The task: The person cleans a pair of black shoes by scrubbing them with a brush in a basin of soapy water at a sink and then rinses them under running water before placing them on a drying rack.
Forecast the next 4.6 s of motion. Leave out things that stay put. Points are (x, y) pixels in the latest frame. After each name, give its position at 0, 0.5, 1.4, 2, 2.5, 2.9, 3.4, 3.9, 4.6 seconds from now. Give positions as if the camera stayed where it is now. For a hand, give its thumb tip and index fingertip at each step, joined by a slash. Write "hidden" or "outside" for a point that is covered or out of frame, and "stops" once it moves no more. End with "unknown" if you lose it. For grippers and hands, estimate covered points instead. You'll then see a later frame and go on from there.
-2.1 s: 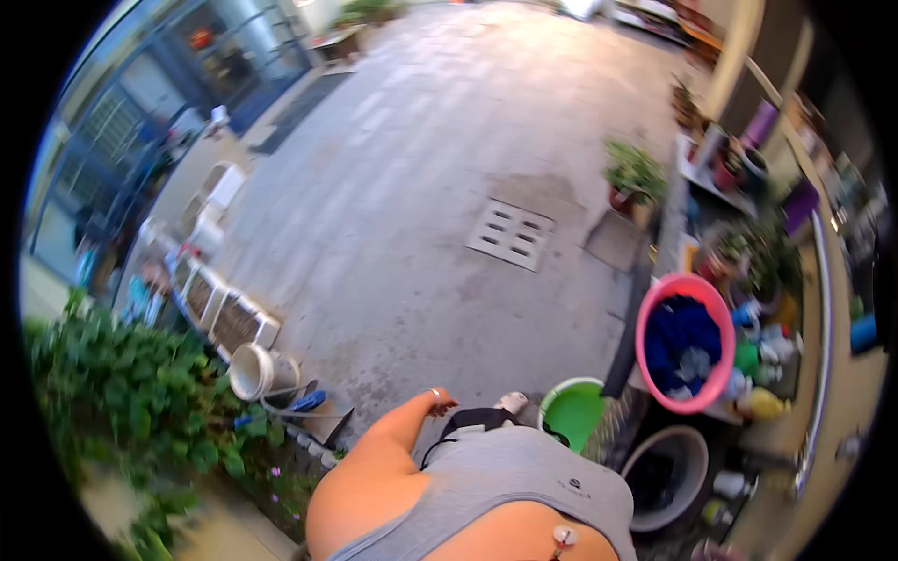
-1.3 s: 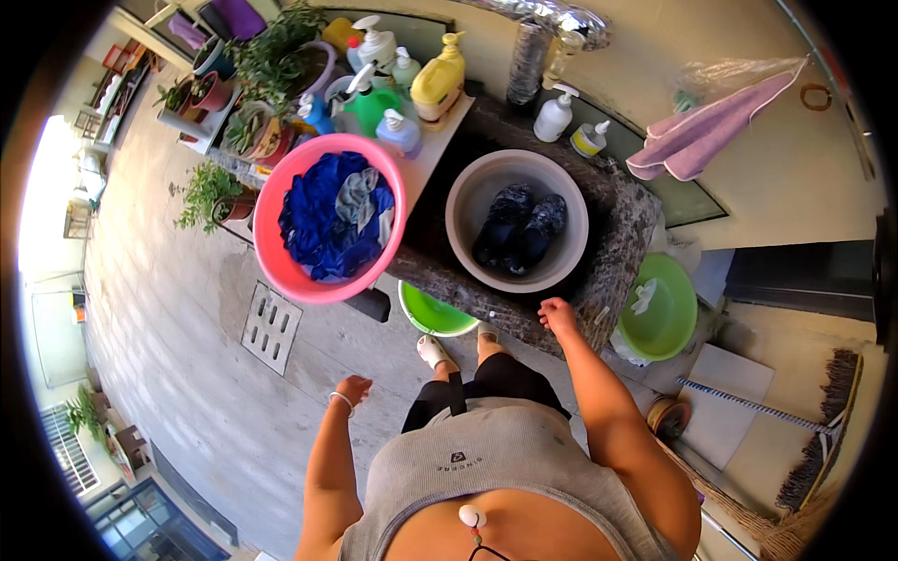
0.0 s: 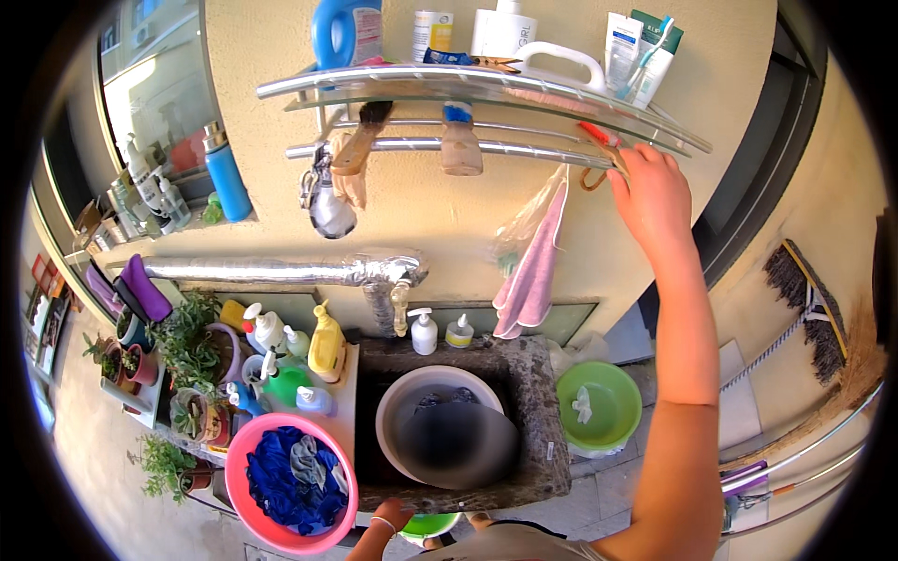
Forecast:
wooden scrub brush with blue and white bristles: (459, 137) (459, 137) (505, 439) (480, 429) (449, 419) (450, 426) (472, 421) (460, 436) (446, 431)
black patterned shoe: (425, 431) (425, 431) (419, 428) (427, 429) (434, 434) (448, 443) (454, 445) (445, 437) (421, 434)
left hand: (415, 512)/(404, 504) (431, 514)/(420, 507) (427, 458)/(423, 453) (424, 456)/(415, 458) (429, 454)/(428, 457) (444, 457)/(450, 459) (454, 455)/(461, 452) (450, 455)/(453, 447) (432, 454)/(432, 451)
right hand: (625, 177)/(627, 156) (505, 179)/(501, 164) (491, 467)/(484, 456) (475, 456)/(477, 449) (448, 446)/(449, 440) (460, 444)/(464, 434) (468, 445)/(477, 438) (468, 459)/(471, 440) (448, 458)/(455, 450)

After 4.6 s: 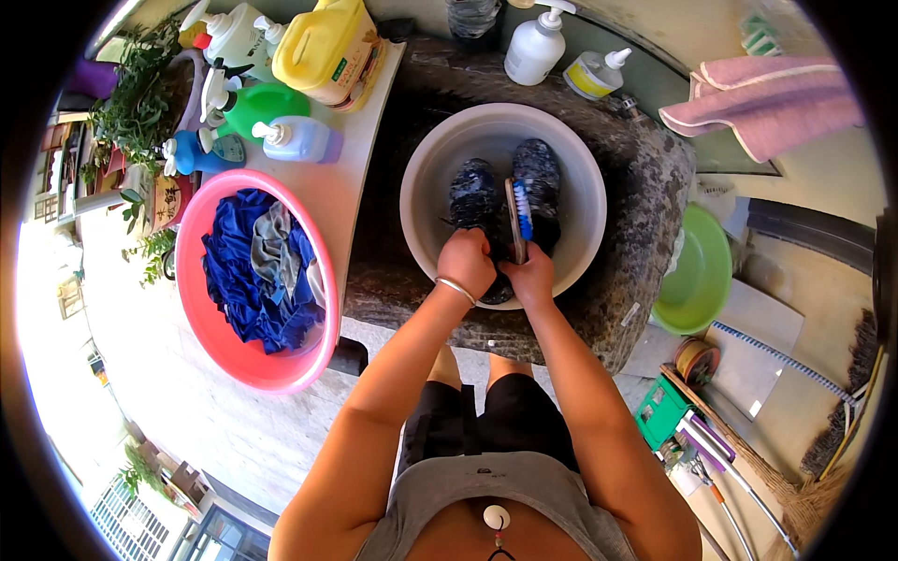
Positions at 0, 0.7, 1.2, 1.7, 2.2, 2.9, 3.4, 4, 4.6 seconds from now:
wooden scrub brush with blue and white bristles: (516, 219) (563, 198) (564, 215) (562, 219) (575, 225) (574, 195) (501, 194) (492, 191) (676, 188)
black patterned shoe: (476, 210) (489, 194) (489, 194) (489, 194) (489, 194) (489, 194) (473, 198) (471, 201) (649, 191)
black patterned shoe: (537, 194) (537, 194) (547, 202) (558, 215) (558, 212) (548, 187) (531, 176) (519, 172) (683, 173)
dark insole: hidden (440, 193) (534, 194) stops
dark insole: hidden hidden hidden hidden hidden (479, 229) (443, 246) (454, 229) (484, 241)
left hand: (483, 255)/(484, 251) (415, 210)/(418, 206) (522, 243)/(520, 240) (526, 239)/(516, 240) (533, 241)/(519, 237) (461, 258)/(437, 256) (449, 240)/(425, 231) (466, 245)/(450, 226) (459, 238)/(448, 226)
right hand: (503, 262)/(516, 252) (547, 229)/(566, 226) (540, 246)/(545, 242) (541, 254)/(547, 247) (545, 253)/(551, 251) (561, 229)/(571, 224) (512, 225)/(524, 219) (509, 225)/(519, 214) (681, 226)/(687, 221)

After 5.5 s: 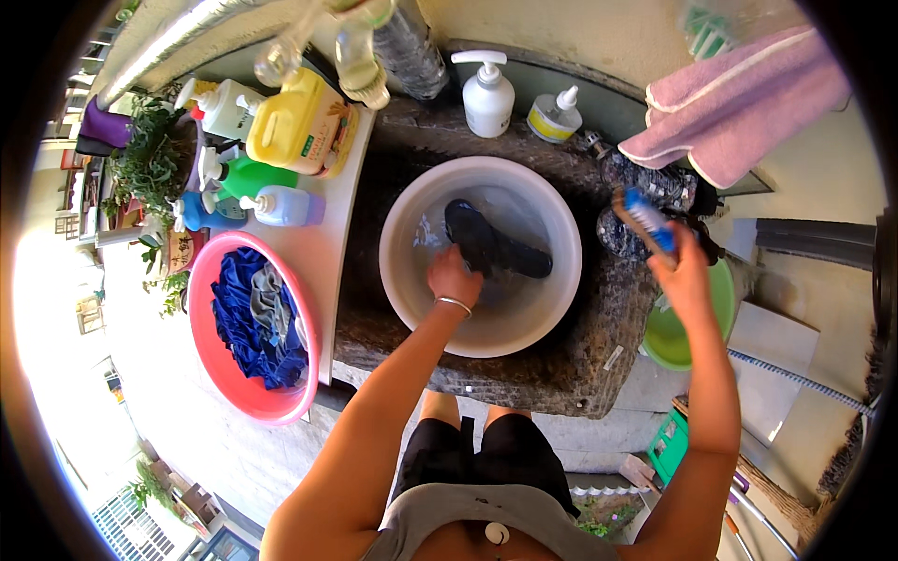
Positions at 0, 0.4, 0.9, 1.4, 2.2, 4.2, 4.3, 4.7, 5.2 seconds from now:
wooden scrub brush with blue and white bristles: (645, 227) (460, 253) (300, 235) (329, 245) (474, 259) (462, 277) (460, 268) (478, 244) (535, 239)
dark insole: (502, 245) (502, 245) (502, 245) (502, 245) (498, 257) (476, 259) (475, 259) (455, 237) (507, 228)
dark insole: (474, 250) (466, 246) (449, 239) (449, 239) (449, 239) hidden hidden hidden hidden
left hand: (472, 271)/(455, 246) (355, 246)/(343, 208) (247, 244)/(250, 196) (268, 235)/(259, 195) (455, 233)/(471, 231) (439, 250)/(462, 244) (438, 249)/(462, 243) (414, 217)/(451, 217) (497, 243)/(487, 232)
right hand: (658, 260)/(666, 227) (455, 266)/(458, 252) (303, 248)/(301, 236) (334, 254)/(331, 245) (487, 285)/(487, 252) (473, 303)/(470, 270) (474, 303)/(471, 270) (483, 273)/(486, 242) (532, 265)/(544, 247)

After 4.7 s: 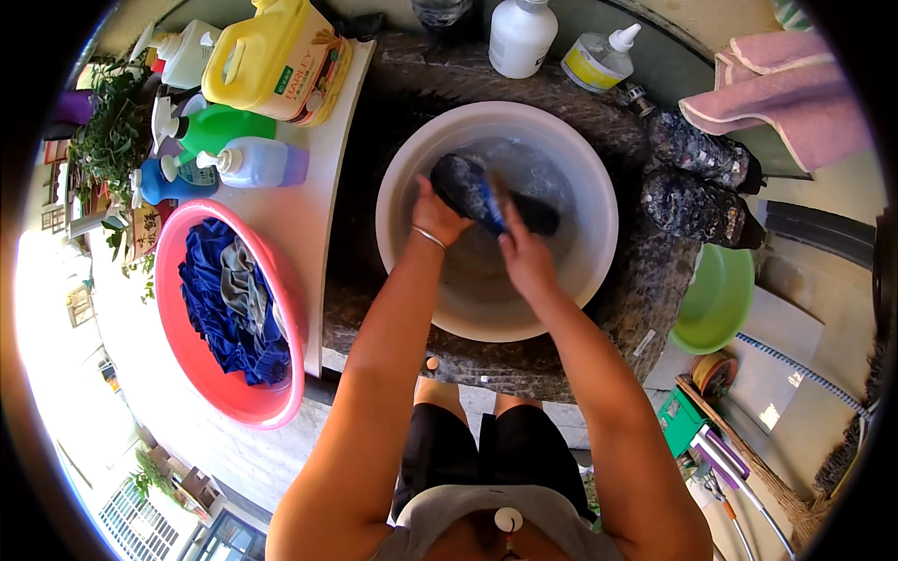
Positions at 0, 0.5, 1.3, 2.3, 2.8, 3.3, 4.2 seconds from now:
wooden scrub brush with blue and white bristles: (497, 208) (563, 205) (500, 223) (480, 230) (476, 231) (486, 207) (523, 225)
dark insole: (488, 196) (566, 188) stops
dark insole: hidden hidden (466, 206) (510, 236) (519, 234) (534, 240) (500, 248)
left hand: (420, 175)/(462, 176) (518, 208)/(505, 195) (452, 209)/(457, 210) (437, 210)/(483, 207) (440, 207)/(484, 206) (459, 206)/(484, 202) (463, 228)/(471, 235)
right hand: (502, 242)/(507, 206) (561, 235)/(572, 215) (506, 259)/(523, 223) (494, 265)/(499, 230) (488, 272)/(491, 241) (494, 247)/(497, 213) (524, 256)/(536, 228)

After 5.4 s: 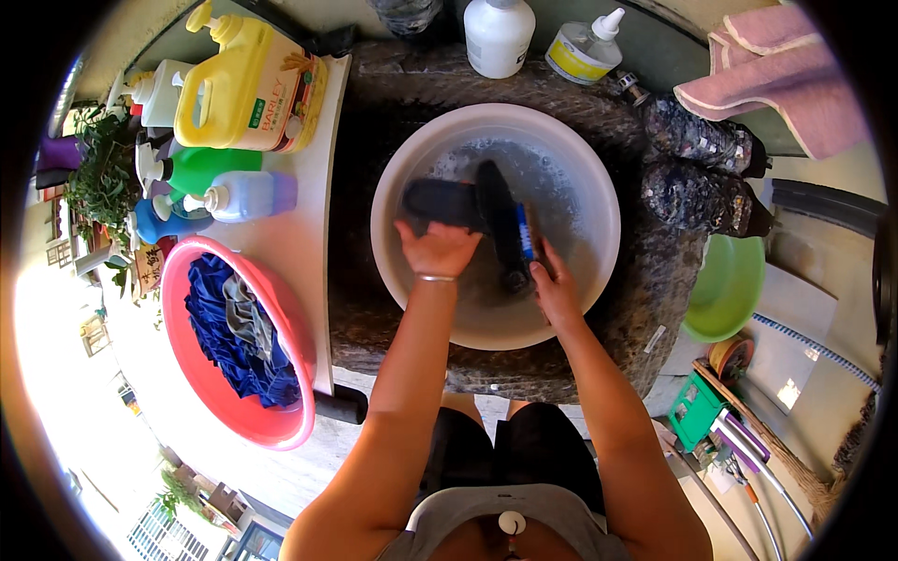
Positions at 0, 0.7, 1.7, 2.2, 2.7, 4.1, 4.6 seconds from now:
wooden scrub brush with blue and white bristles: (529, 241) (481, 240) (466, 266) (480, 245) (491, 229) (475, 256) (485, 243)
dark insole: (449, 203) (493, 261) (472, 252) (476, 271) (478, 281) (475, 287) (482, 289)
left hand: (402, 214)/(452, 185) (432, 240)/(486, 231) (401, 242)/(456, 226) (420, 248)/(474, 234) (428, 260)/(460, 237) (455, 239)/(481, 227) (455, 236)/(477, 226)
right hand: (530, 264)/(542, 240) (487, 284)/(492, 246) (479, 307)/(487, 267) (487, 283)/(497, 245) (491, 261)/(502, 232) (488, 295)/(496, 252) (492, 287)/(502, 245)

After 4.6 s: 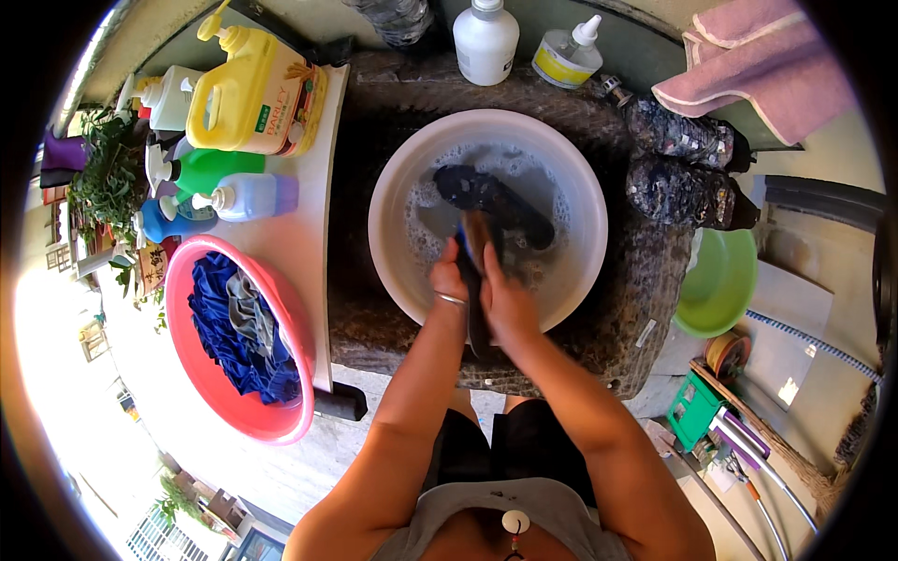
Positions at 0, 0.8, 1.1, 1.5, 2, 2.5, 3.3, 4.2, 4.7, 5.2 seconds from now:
wooden scrub brush with blue and white bristles: (477, 243) (491, 221) (488, 233) (470, 251) (472, 232) (467, 235) (477, 218) (535, 193) (489, 227) (518, 215)
dark insole: (495, 202) (495, 202) (495, 202) (495, 202) (495, 202) (495, 202) (495, 202) (495, 202) (508, 221) (500, 244)
dark insole: (476, 288) (483, 283) (486, 304) (475, 301) (485, 297) (453, 232) (464, 240) (470, 207) (497, 254) (496, 247)
left hand: (449, 237)/(470, 227) (450, 241)/(471, 233) (424, 236)/(479, 228) (411, 244)/(470, 229) (452, 245)/(468, 231) (443, 226)/(452, 222) (442, 231)/(475, 225) (477, 222)/(472, 222) (479, 222)/(492, 221) (498, 248)/(501, 225)
right hand: (484, 284)/(493, 244) (495, 264)/(505, 225) (497, 271)/(503, 228) (487, 295)/(487, 253) (482, 274)/(484, 235) (487, 269)/(485, 234) (486, 248)/(491, 215) (526, 227)/(555, 199) (503, 272)/(512, 245) (519, 229)/(527, 199)

